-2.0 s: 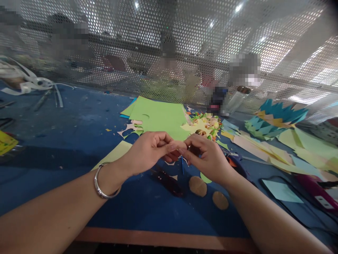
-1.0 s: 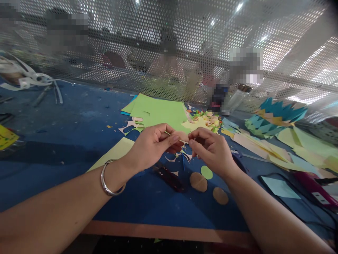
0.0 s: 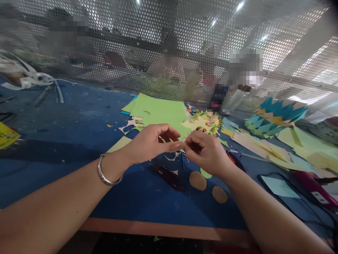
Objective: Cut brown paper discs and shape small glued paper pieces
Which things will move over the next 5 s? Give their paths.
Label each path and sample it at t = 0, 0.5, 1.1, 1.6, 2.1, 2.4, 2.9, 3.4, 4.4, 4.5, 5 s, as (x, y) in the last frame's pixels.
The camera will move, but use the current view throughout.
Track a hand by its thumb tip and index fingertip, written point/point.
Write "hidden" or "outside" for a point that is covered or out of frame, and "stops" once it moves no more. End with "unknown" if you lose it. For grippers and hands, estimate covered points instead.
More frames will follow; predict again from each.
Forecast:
small pale pink paper disc: (182, 144) (175, 138) (180, 141) (179, 142) (179, 144) (177, 142) (179, 145) (180, 146) (182, 157) (181, 161) (174, 161)
small green paper disc: (206, 173) (206, 173) (206, 173) (206, 173) (206, 173) (206, 173) (206, 173) (206, 173) (208, 174) (208, 173) (198, 163)
left hand: (180, 145)/(179, 140) (182, 141)/(174, 140) (189, 147)/(187, 146) (185, 147)/(184, 148) (183, 148)/(180, 151) (184, 147)/(180, 149) (186, 149)/(179, 154) (188, 153)/(178, 156) (188, 162)/(175, 164) (188, 164)/(173, 165) (189, 156)/(185, 146)
right hand: (187, 148)/(192, 151) (184, 148)/(179, 145) (185, 144)/(186, 145) (183, 145)/(185, 145) (183, 146)/(182, 146) (182, 144)/(183, 145) (179, 148)/(184, 147) (181, 148)/(186, 149) (211, 168)/(205, 166) (212, 168)/(206, 167) (201, 159)/(198, 158)

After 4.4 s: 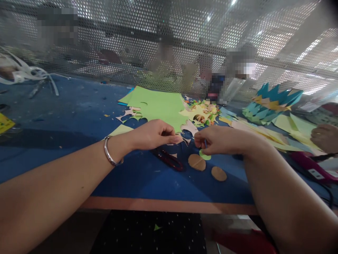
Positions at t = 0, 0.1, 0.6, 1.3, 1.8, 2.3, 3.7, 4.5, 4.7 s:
small pale pink paper disc: (178, 138) (178, 142) (170, 142) stops
small green paper disc: (205, 155) (205, 154) (194, 141) (180, 134) (175, 124) (174, 121) (178, 124) (176, 124) (175, 125)
left hand: (184, 141)/(172, 146) (184, 143)/(170, 148) (185, 135)/(182, 128) (180, 134)/(181, 132) (177, 123)/(172, 124) (177, 123)/(177, 123) (183, 125)/(179, 127) (178, 128)/(175, 130) (178, 131)/(173, 132)
right hand: (208, 150)/(202, 149) (209, 150)/(203, 150) (197, 140)/(195, 140) (184, 129)/(185, 127) (183, 129)/(179, 128) (181, 127)/(180, 128) (183, 125)/(184, 128) (182, 129)/(183, 129) (182, 131)/(185, 131)

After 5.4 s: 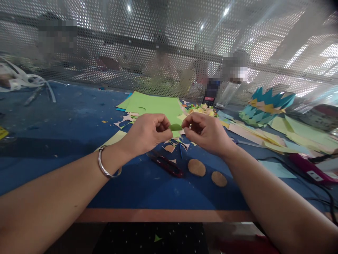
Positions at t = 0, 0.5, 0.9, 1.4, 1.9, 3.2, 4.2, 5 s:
small pale pink paper disc: (170, 148) (170, 148) (170, 148) (170, 148) (170, 148) (170, 148) (170, 145) (175, 129)
left hand: (171, 133)/(168, 134) (168, 135)/(166, 136) (180, 137)/(179, 127) (177, 124)/(173, 126) (179, 123)/(176, 126) (184, 135)/(181, 134) (171, 147)/(171, 146) (177, 129)/(174, 123)
right hand: (187, 132)/(185, 132) (186, 130)/(186, 132) (183, 136)/(182, 137) (180, 133)/(176, 131) (182, 130)/(183, 131) (179, 131)/(181, 131) (180, 131)/(184, 131) (182, 129)/(185, 130)

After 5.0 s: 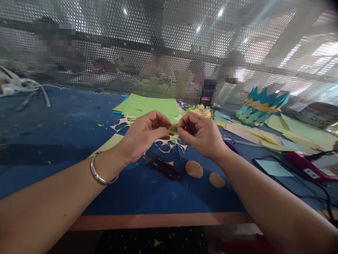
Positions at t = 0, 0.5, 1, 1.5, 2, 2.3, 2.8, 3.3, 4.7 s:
small pale pink paper disc: (172, 132) (172, 133) hidden hidden hidden hidden hidden (170, 126) (168, 124)
left hand: (174, 132)/(170, 126) (173, 131)/(167, 120) (170, 129)/(162, 120) (173, 132)/(165, 118) (174, 129)/(163, 117) (174, 130)/(162, 121) (172, 130)/(160, 122) (176, 130)/(164, 123) (167, 130)/(164, 128)
right hand: (178, 132)/(181, 132) (178, 134)/(180, 135) (175, 131)/(178, 132) (174, 134)/(177, 134) (175, 132)/(177, 133) (175, 131)/(177, 132) (175, 133)/(176, 133) (177, 126)/(177, 134) (234, 151)/(239, 153)

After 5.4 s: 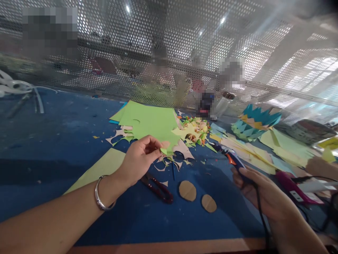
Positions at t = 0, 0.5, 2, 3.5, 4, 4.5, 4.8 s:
small pale pink paper disc: (165, 145) (165, 147) (173, 155) (168, 153) (170, 156) (172, 159) (173, 160)
small green paper disc: (164, 150) (165, 152) (172, 162) (168, 157) (171, 164) (172, 161) (174, 162)
blue hot glue gun with orange trigger: (232, 157) (238, 151) (209, 168) (220, 163) (223, 171) stops
left hand: (165, 150)/(161, 148) (166, 151)/(161, 149) (172, 161)/(169, 156) (169, 158)/(167, 156) (173, 166)/(171, 165) (174, 166)/(175, 158) (175, 161)/(172, 159)
right hand: (240, 166)/(239, 170) (236, 161)/(229, 161) (206, 177)/(208, 185) (222, 169)/(232, 178) (176, 169)/(177, 166) (176, 161)/(178, 167) (176, 159)/(177, 168)

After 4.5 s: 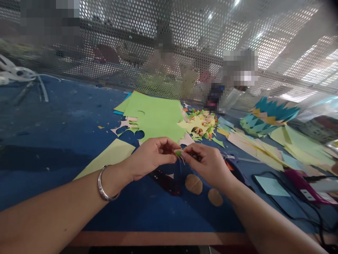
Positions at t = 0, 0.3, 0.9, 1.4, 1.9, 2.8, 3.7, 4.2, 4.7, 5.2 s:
left hand: (181, 159)/(181, 151) (182, 154)/(178, 151) (181, 154)/(180, 151) (181, 149)/(178, 147) (183, 150)/(179, 148) (183, 152)/(180, 150) (183, 157)/(178, 151) (183, 155)/(179, 150) stops
right hand: (182, 153)/(184, 159) (183, 151)/(183, 161) (182, 152)/(183, 159) (183, 155)/(181, 157) (180, 157)/(179, 155) (183, 155)/(182, 158) stops

